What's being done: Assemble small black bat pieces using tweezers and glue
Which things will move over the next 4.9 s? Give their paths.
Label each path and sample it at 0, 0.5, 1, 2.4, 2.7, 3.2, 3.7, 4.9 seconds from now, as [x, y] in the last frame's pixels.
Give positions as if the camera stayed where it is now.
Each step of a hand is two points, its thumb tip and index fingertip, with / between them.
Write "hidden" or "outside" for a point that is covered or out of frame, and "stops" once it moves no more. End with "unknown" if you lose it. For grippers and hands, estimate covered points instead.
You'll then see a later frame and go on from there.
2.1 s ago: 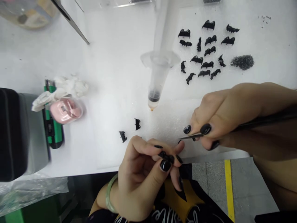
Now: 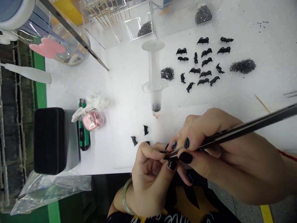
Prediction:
metal tweezers with yellow end: [237, 131] [239, 121] [241, 113] [239, 107] [239, 106] hidden [238, 219] [260, 15]
small black bat piece: [170, 157] [170, 157] [172, 158] [172, 160] [171, 159] [176, 153] hidden [177, 39]
right hand: [188, 152]/[196, 154] [187, 150]/[192, 149] [187, 151]/[192, 149] [186, 148]/[190, 144] [184, 150]/[189, 146] unknown

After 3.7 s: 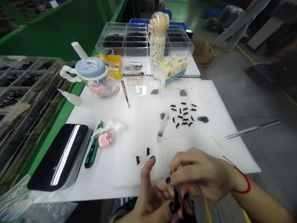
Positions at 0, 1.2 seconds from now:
metal tweezers with yellow end: [202, 195] [202, 105]
right hand: [183, 188]/[172, 187] [199, 101]/[190, 103]

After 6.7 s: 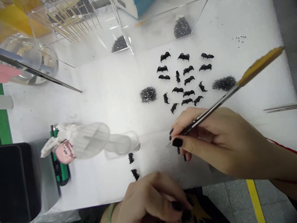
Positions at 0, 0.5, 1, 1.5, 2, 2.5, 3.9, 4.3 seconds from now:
metal tweezers with yellow end: [225, 97] [230, 93] hidden [235, 156] [239, 164] [236, 151] [219, 137] [219, 137]
clear glue syringe: [114, 143] [114, 143] [114, 143] [114, 143] [114, 143] [114, 143] [114, 143] [117, 137]
small black bat piece: hidden [179, 207] [161, 193] [156, 188] [157, 187] hidden [164, 220] outside

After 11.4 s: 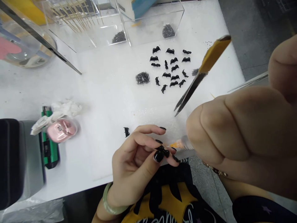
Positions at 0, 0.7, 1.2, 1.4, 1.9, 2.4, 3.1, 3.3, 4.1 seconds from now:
metal tweezers with yellow end: [200, 76] [200, 76] [200, 76] [200, 76] [200, 76] [200, 76] [202, 88] [204, 90] [227, 93]
clear glue syringe: hidden [187, 143] [175, 116] [168, 100] [137, 33] [135, 60] [144, 84] stops
small black bat piece: [163, 151] [163, 151] [163, 153] [171, 152] [173, 154] [171, 154] [165, 157] [163, 157] [158, 152]
left hand: [159, 152]/[160, 150] [158, 152]/[160, 151] [167, 149]/[163, 152] [172, 155]/[166, 156] [173, 157]/[167, 160] [174, 158]/[165, 159] [167, 158]/[160, 162] [166, 155]/[161, 158] [161, 146]/[157, 152]

